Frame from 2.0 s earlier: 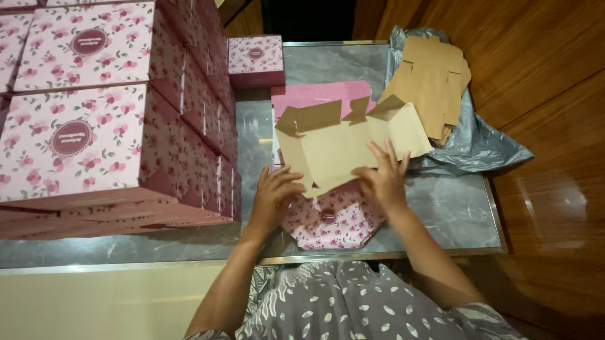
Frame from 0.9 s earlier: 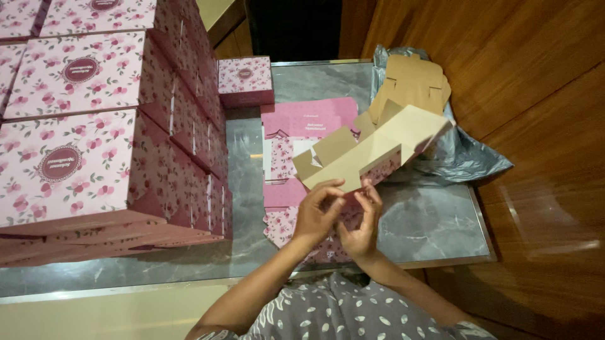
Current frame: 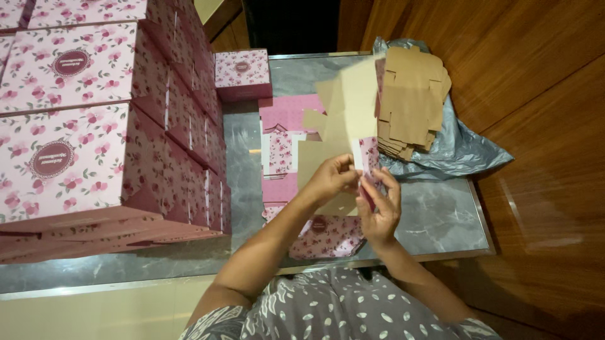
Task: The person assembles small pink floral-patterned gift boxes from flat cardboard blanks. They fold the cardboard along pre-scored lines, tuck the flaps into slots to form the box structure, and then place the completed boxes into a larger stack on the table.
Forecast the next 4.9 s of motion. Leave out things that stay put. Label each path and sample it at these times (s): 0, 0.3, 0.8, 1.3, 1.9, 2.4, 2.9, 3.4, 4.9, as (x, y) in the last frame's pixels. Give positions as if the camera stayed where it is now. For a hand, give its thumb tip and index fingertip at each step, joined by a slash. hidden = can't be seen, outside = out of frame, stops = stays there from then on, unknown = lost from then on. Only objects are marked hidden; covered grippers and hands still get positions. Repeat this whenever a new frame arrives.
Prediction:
small pink floral cardboard gift box: (348, 137) (335, 128) (339, 126) (337, 121) (365, 141) (354, 157) (355, 159) (351, 158) (350, 162)
left hand: (360, 172)/(365, 166) (360, 173)/(367, 167) (362, 174)/(370, 169) (369, 176)/(375, 171) (338, 174)/(340, 164) (334, 174)/(336, 149) (340, 176)/(344, 147) (348, 181)/(354, 146) (307, 150)/(328, 143)
right hand: (358, 198)/(364, 180) (358, 193)/(370, 188) (362, 188)/(372, 187) (367, 179)/(376, 181) (392, 161)/(409, 141) (377, 157)/(386, 154) (371, 166)/(380, 162) (362, 175)/(370, 171) (348, 199)/(353, 181)

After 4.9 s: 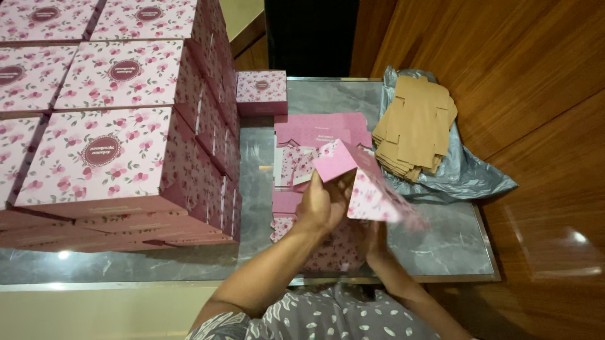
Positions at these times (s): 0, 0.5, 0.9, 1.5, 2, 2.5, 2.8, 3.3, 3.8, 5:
small pink floral cardboard gift box: (359, 179) (341, 183) (342, 187) (352, 183) (358, 181) (357, 178) (362, 168) (371, 165) (372, 165) (365, 174)
left hand: (320, 166)/(339, 161) (339, 180)/(352, 181) (346, 192)/(354, 191) (332, 186)/(339, 180) (339, 183)/(350, 175) (348, 188)/(356, 180) (343, 193)/(359, 194) (311, 182)/(320, 188) (332, 179)/(340, 179) (342, 186)/(350, 191)
right hand: (354, 216)/(360, 199) (370, 217)/(367, 203) (372, 191)/(362, 185) (372, 191)/(369, 180) (378, 194)/(375, 182) (372, 190)/(373, 182) (380, 182)/(376, 171) (390, 174)/(393, 162) (392, 173)/(394, 159) (369, 187)/(368, 174)

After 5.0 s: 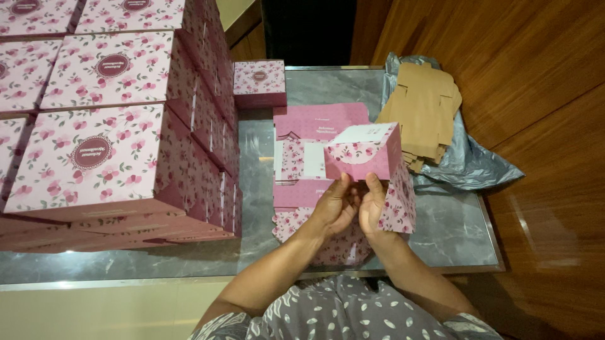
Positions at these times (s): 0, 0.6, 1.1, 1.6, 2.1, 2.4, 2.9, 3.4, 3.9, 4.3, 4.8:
small pink floral cardboard gift box: (367, 162) (380, 163) (340, 189) (331, 190) (328, 190) (326, 189) (327, 188) (335, 188) (318, 183) (325, 175) (324, 174)
left hand: (344, 175)/(351, 180) (358, 193)/(368, 200) (301, 213)/(278, 159) (309, 208)/(291, 167) (302, 186)/(298, 177) (299, 184)/(297, 193) (299, 182)/(298, 176) (303, 195)/(295, 168) (302, 208)/(277, 159) (298, 198)/(286, 152) (293, 177)/(290, 149)
right hand: (371, 176)/(370, 162) (366, 168)/(374, 147) (365, 210)/(354, 198) (399, 173)/(390, 165) (348, 205)/(365, 172) (346, 202)/(362, 168) (345, 201)/(362, 170) (356, 203)/(374, 171) (351, 217)/(371, 198) (356, 191)/(362, 167) (354, 187)/(354, 175)

